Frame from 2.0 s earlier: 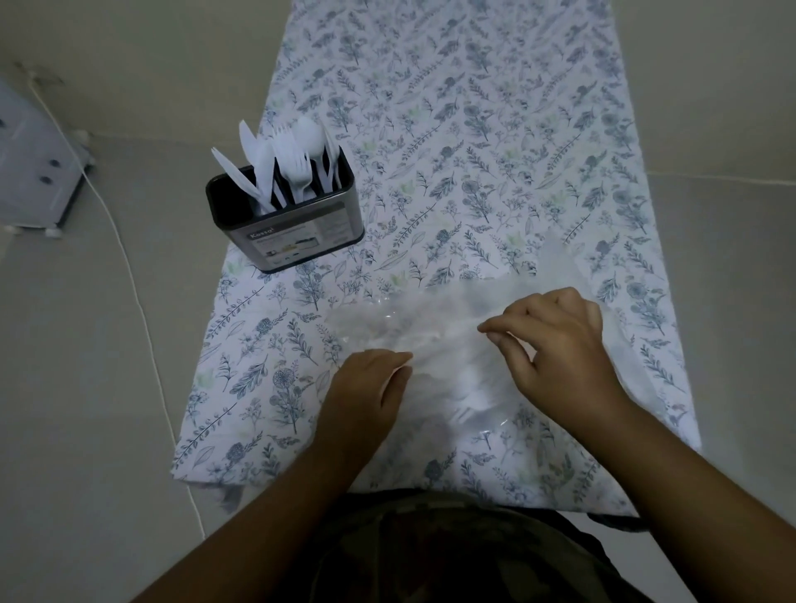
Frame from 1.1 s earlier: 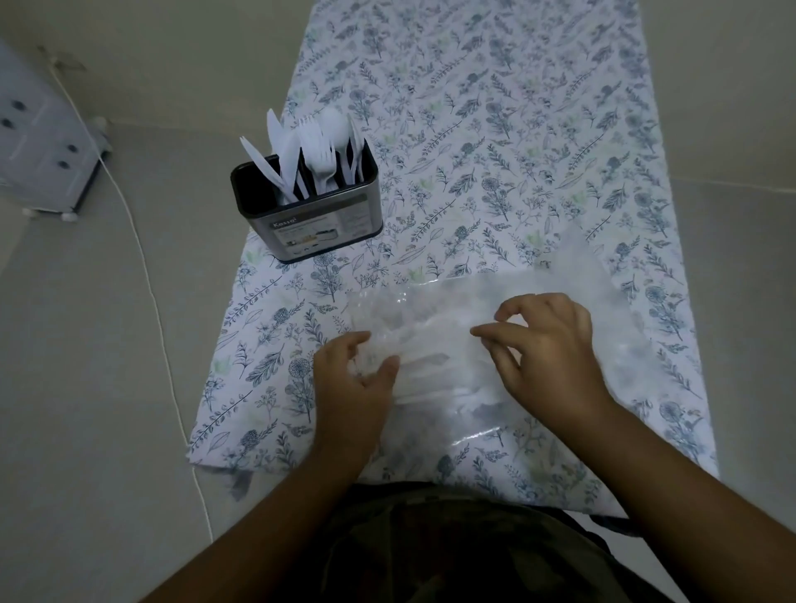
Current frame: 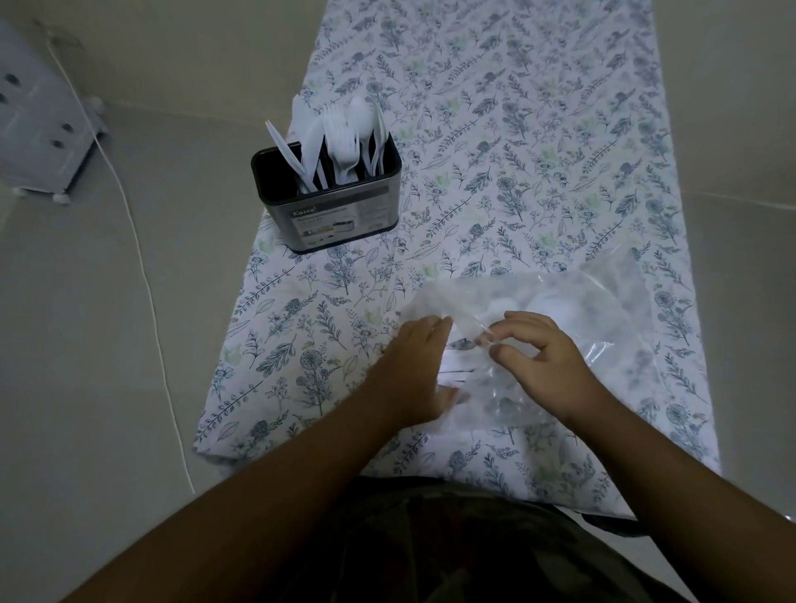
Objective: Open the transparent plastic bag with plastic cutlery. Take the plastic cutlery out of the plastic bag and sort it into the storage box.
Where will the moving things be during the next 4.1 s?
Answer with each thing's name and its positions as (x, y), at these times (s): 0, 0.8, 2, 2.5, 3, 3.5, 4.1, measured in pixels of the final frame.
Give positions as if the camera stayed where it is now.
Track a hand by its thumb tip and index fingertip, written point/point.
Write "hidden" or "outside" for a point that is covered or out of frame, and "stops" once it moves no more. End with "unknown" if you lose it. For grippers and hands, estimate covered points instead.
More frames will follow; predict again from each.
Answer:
transparent plastic bag: (541, 348) (545, 344) (555, 339) (551, 335) (555, 338) (551, 339) (563, 344)
bunch of mixed white plastic cutlery: (458, 361) (465, 351) (354, 352) (364, 333) (338, 345) stops
bunch of mixed white plastic cutlery: hidden hidden (559, 327) (559, 327) (559, 327) (501, 320) (520, 331)
left hand: (468, 393)/(445, 325) (437, 356)/(437, 342) (333, 391)/(314, 378) (403, 379)/(366, 322) (391, 351)/(387, 332) (437, 324)/(445, 324) (459, 333)/(455, 323)
right hand: (490, 350)/(479, 346) (507, 337)/(495, 330) (452, 331)/(446, 307) (462, 334)/(453, 313) (475, 336)/(460, 315) (548, 353)/(539, 316) (584, 325)/(579, 315)

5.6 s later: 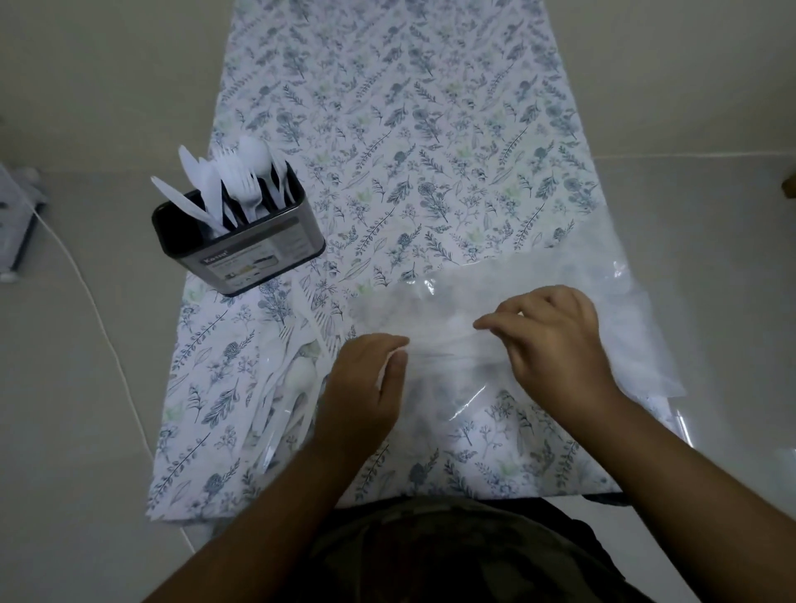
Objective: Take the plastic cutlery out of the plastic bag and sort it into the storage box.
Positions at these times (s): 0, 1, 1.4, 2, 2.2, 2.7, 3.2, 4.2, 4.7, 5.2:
transparent plastic bag: (510, 336) (500, 306) (494, 291) (496, 291) (496, 281) (526, 294) (484, 302) stops
bunch of mixed white plastic cutlery: (445, 346) (407, 344) (425, 329) (429, 321) (383, 332) (312, 351) (368, 356) (323, 362) stops
bunch of white plastic knives: hidden hidden hidden hidden hidden hidden hidden (440, 354) (412, 354) (431, 353)
left hand: (397, 353)/(402, 341) (387, 352)/(400, 340) (448, 343)/(416, 307) (419, 337)/(407, 324) (385, 365)/(369, 360) (342, 391)/(332, 403) (415, 394)/(381, 378) (374, 374)/(359, 380) (405, 387)/(391, 389) (308, 375)/(307, 379)
right hand: (503, 333)/(486, 325) (428, 337)/(426, 334) (456, 315)/(443, 312) (464, 296)/(451, 294) (460, 298)/(451, 297) (413, 362)/(406, 336) (434, 361)/(428, 348) (434, 343)/(427, 359) (394, 372)/(402, 382) (424, 375)/(411, 353)

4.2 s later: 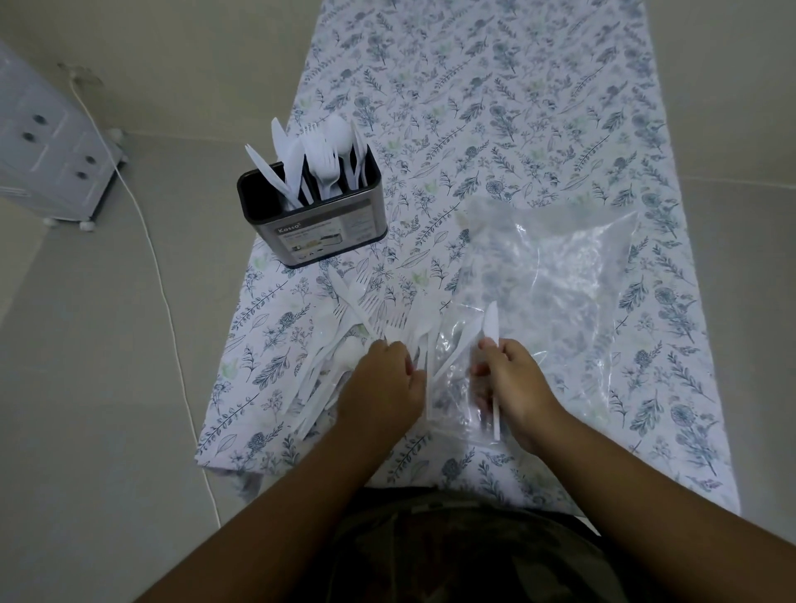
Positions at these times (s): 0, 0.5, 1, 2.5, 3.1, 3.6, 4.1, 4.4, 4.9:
bunch of white plastic knives: (491, 354) (463, 349) (482, 352) (448, 353) (447, 358) (449, 351) (463, 337) (472, 360) (477, 356)
left hand: (424, 363)/(408, 366) (453, 381)/(437, 380) (360, 354)/(358, 357) (367, 371)/(359, 348) (347, 378)/(342, 380) (357, 350)/(352, 335) (434, 360)/(429, 340) (404, 356)/(400, 360) (400, 358)/(395, 369)
right hand: (487, 342)/(477, 357) (442, 364)/(449, 375) (473, 372)/(461, 349) (426, 360)/(423, 353) (426, 365)/(422, 359) (430, 355)/(421, 338) (442, 324)/(436, 328) (449, 366)/(443, 352) (457, 361)/(448, 349)

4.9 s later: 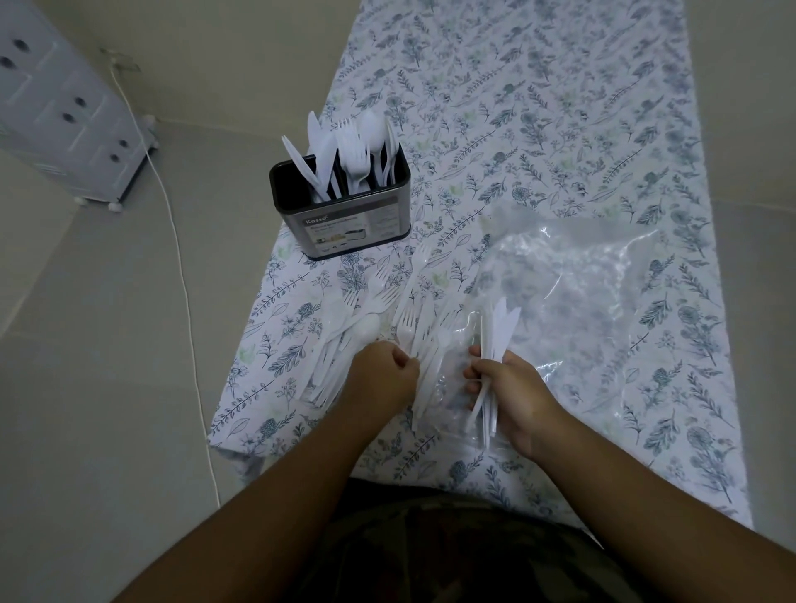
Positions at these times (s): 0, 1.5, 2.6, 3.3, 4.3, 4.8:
bunch of white plastic knives: (493, 361) (501, 364) (469, 358) (476, 362) (471, 360) (451, 351)
left hand: (415, 357)/(409, 367) (421, 362)/(410, 332) (347, 346)/(337, 349) (349, 343)/(331, 330) (373, 357)/(368, 335) (445, 344)/(446, 342)
right hand: (472, 364)/(464, 351) (482, 367)/(482, 373) (443, 368)/(441, 359) (449, 369)/(446, 361) (448, 368)/(445, 356) (453, 355)/(428, 358)

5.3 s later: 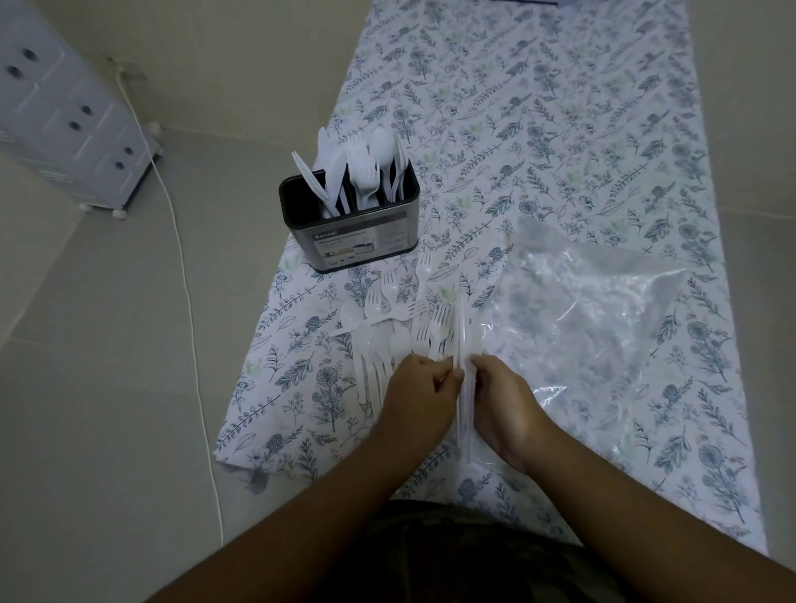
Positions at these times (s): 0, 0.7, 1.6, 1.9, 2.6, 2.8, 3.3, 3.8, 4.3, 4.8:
bunch of white plastic knives: (464, 367) (480, 346) (480, 347) (478, 351) (445, 274) (400, 165) (321, 110) (272, 163) (293, 179) (294, 182)
white plastic fork: (379, 318) (379, 318) (379, 318) (379, 318) (379, 318) (379, 318) (379, 318) (379, 318) (379, 318) (354, 324)
left hand: (458, 366)/(458, 393) (465, 352)/(475, 343) (464, 361)/(466, 364) (461, 360)/(466, 357) (429, 285)/(432, 276) (375, 187)/(375, 167) (305, 137)/(307, 113) (267, 191)/(273, 188) (283, 237)/(288, 249) (340, 331)/(337, 334)
right hand: (471, 363)/(443, 366) (470, 349)/(463, 326) (477, 367)/(465, 372) (475, 371)/(493, 392) (443, 293)/(444, 304) (396, 189)/(390, 193) (328, 145)/(321, 150) (292, 193)/(303, 205) (315, 212)/(326, 211) (433, 342)/(428, 347)

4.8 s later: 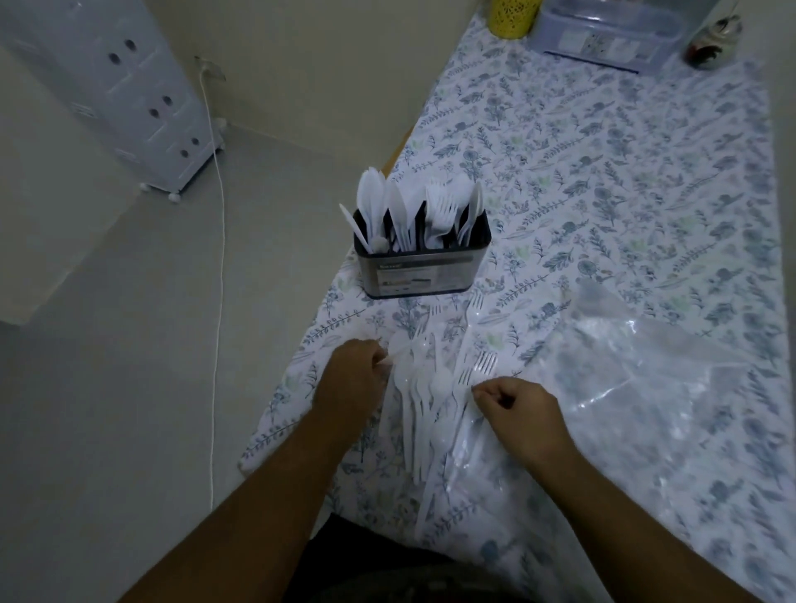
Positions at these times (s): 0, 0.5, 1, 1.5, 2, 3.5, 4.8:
white plastic fork: (398, 356) (528, 412) (528, 436) (523, 435) (515, 433) (512, 419) (524, 455)
white plastic fork: hidden (481, 389) (489, 397) (511, 413) (509, 413) (502, 406) (524, 454)
left hand: (384, 361)/(380, 362) (482, 416)/(469, 414) (489, 426)/(476, 416) (511, 438)/(504, 439) (515, 428)/(508, 425) (511, 434)/(507, 443) (485, 399)/(473, 397)
right hand: (478, 391)/(472, 394) (518, 404)/(510, 405) (520, 406)/(506, 413) (510, 415)/(521, 439) (519, 411)/(494, 420) (510, 417)/(493, 406) (512, 434)/(510, 436)

